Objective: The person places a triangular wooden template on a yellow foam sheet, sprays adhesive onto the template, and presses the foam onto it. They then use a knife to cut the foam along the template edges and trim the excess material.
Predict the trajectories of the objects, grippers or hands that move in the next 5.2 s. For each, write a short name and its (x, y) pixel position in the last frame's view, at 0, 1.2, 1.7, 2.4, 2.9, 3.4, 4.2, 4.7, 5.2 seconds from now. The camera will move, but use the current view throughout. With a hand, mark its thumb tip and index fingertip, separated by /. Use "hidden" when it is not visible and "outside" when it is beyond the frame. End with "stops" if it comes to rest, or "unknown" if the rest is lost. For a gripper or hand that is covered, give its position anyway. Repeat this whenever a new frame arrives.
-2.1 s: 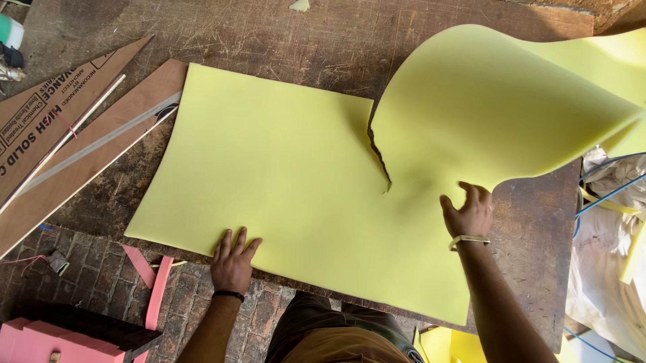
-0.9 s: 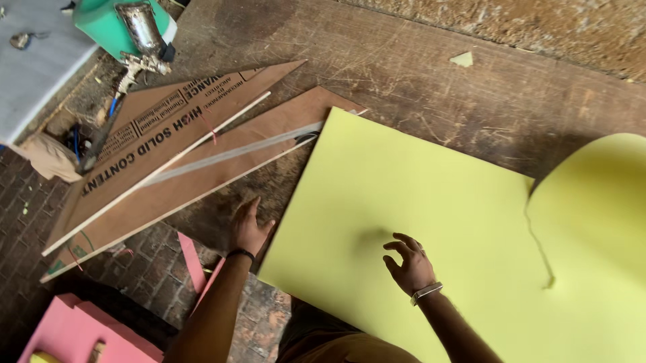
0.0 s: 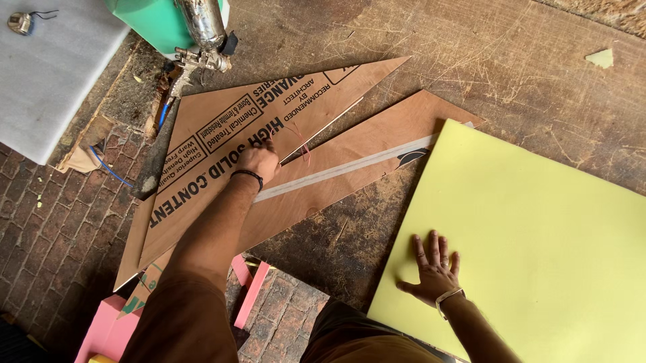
triangular plywood template: (237, 136) (636, 341) (589, 329) (552, 298) (568, 304) (563, 298) (554, 293) (561, 288) (579, 306)
thin reddish string scrap: (302, 144) (302, 144) (302, 144) (302, 144) (302, 144) (360, 179) (433, 223) (386, 244) hidden
left hand: (272, 165)/(264, 141) outside (510, 312)/(506, 288) (445, 293)/(443, 281) (479, 307)/(465, 275) (476, 282)/(466, 251) (467, 259)/(459, 253) (395, 264)/(392, 259) (282, 280)/(285, 264)
right hand: (397, 286)/(415, 235) outside outside outside outside outside outside outside (492, 315)/(485, 324)

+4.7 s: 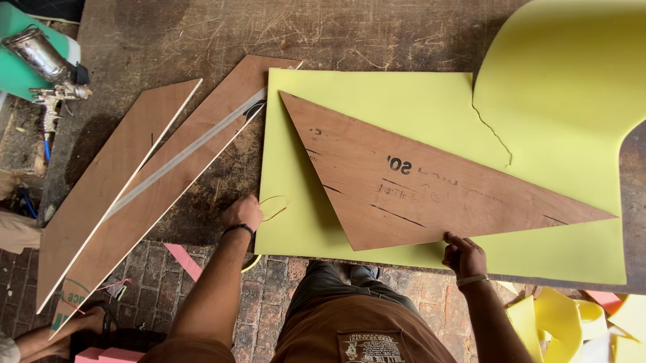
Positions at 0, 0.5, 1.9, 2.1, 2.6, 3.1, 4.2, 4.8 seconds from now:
metal spray gun: (53, 79) (53, 79) (13, 146) outside (172, 152) (411, 180) (425, 177) (642, 307)
blue air hose: (46, 151) (46, 151) outside outside outside (175, 298) (255, 295) (378, 336)
left hand: (253, 210)/(254, 208) (171, 263)/(174, 251) (7, 179)/(1, 196) outside (183, 221)/(177, 211) (308, 306)/(324, 281) (266, 291)/(262, 285) (335, 305)/(338, 298)
right hand: (450, 235)/(446, 242) (311, 211)/(315, 222) (194, 193)/(200, 196) (190, 204)/(195, 205) (178, 236)/(209, 192) (354, 217)/(386, 194) (385, 204)/(405, 188) (566, 299)/(583, 296)

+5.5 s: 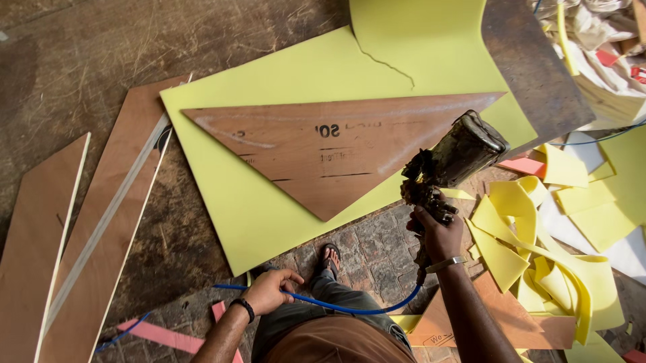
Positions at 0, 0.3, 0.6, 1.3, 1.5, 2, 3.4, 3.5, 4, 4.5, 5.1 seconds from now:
metal spray gun: (444, 169) (346, 182) (332, 147) (396, 159) (441, 161) (439, 164) outside outside outside outside outside
blue air hose: (338, 308) (290, 318) (275, 311) (315, 316) (331, 312) (309, 308) outside outside outside outside outside
left hand: (292, 301)/(300, 285) (263, 317)/(272, 295) (240, 315)/(246, 295) (278, 308)/(283, 292) (287, 307)/(293, 293) (270, 308)/(275, 294) outside outside outside outside outside
right hand: (420, 209)/(423, 200) (344, 228)/(346, 211) (319, 198)/(328, 171) (381, 210)/(391, 185) (414, 203)/(428, 183) (405, 199)/(412, 185) (35, 318)/(6, 281) (61, 308)/(38, 270) (62, 301)/(40, 271) (66, 299)/(43, 272) (65, 281)/(39, 256)

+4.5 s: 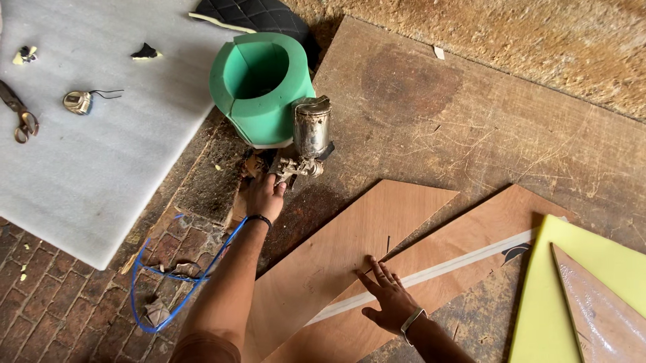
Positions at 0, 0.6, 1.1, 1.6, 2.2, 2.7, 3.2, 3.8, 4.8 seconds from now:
triangular plywood template: (601, 313) (601, 313) (601, 313) (601, 313) outside outside outside outside (624, 339)
metal spray gun: (305, 151) (308, 142) (369, 154) stops
blue air hose: (161, 325) (199, 278) stops
left hand: (284, 185)/(275, 179) (287, 196)/(273, 181) (471, 316)/(472, 306) outside/(524, 356) outside (616, 351)/(598, 337) (608, 357)/(593, 350) (613, 359)/(603, 353) outside
right hand: (363, 312)/(357, 269) (372, 297)/(366, 255) outside outside outside outside outside outside outside

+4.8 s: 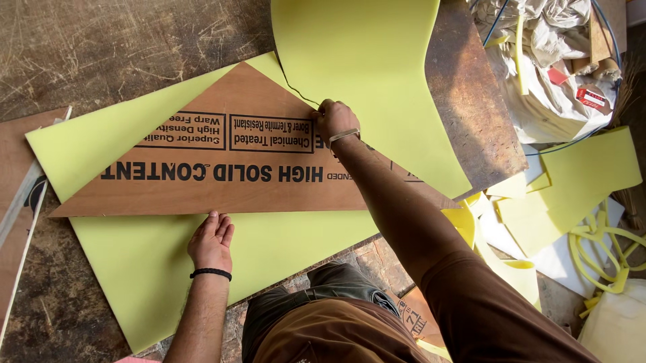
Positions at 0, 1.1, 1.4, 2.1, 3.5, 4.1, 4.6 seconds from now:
triangular plywood template: (252, 156) (257, 156) (263, 151) (258, 156) (276, 156) stops
left hand: (213, 214)/(215, 215) (218, 213)/(221, 214) (226, 213)/(228, 213) (222, 216)/(225, 217) (225, 222)/(230, 222) (210, 229)/(206, 223) (237, 203)/(191, 168)
right hand: (312, 114)/(321, 114) (317, 102)/(324, 103) (318, 97)/(326, 98) (312, 107)/(319, 107) (303, 115)/(310, 115) (303, 125)/(310, 110) (274, 171)/(283, 138)

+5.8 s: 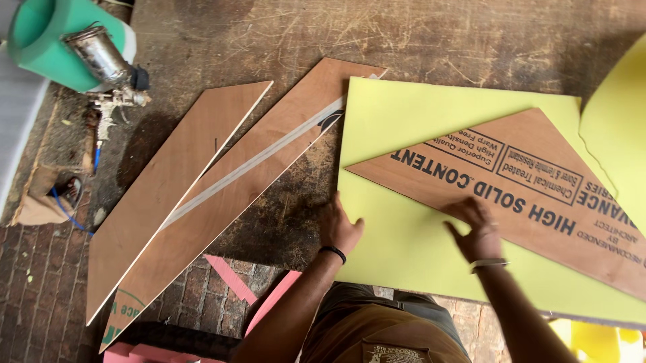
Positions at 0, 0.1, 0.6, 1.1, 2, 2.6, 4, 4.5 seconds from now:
large yellow foam sheet: (535, 192) (535, 200) (551, 145) (559, 138) (610, 167) (586, 169) stops
long thin knife blade: hidden hidden (479, 220) (475, 204) (462, 223) (449, 241) (603, 76) (608, 136)
left hand: (359, 220)/(334, 194) (356, 207)/(341, 205) (341, 134)/(359, 148) (447, 236)/(466, 232) (497, 295)/(490, 297) (499, 258)/(501, 245) (568, 229)/(527, 155) (563, 230)/(526, 156)
right hand: (446, 226)/(447, 210) (402, 275)/(410, 230) (513, 120)/(528, 116) (559, 91)/(572, 84) (512, 183)/(514, 159) (482, 265)/(471, 262) (556, 152)/(548, 123) (577, 203)/(558, 173)

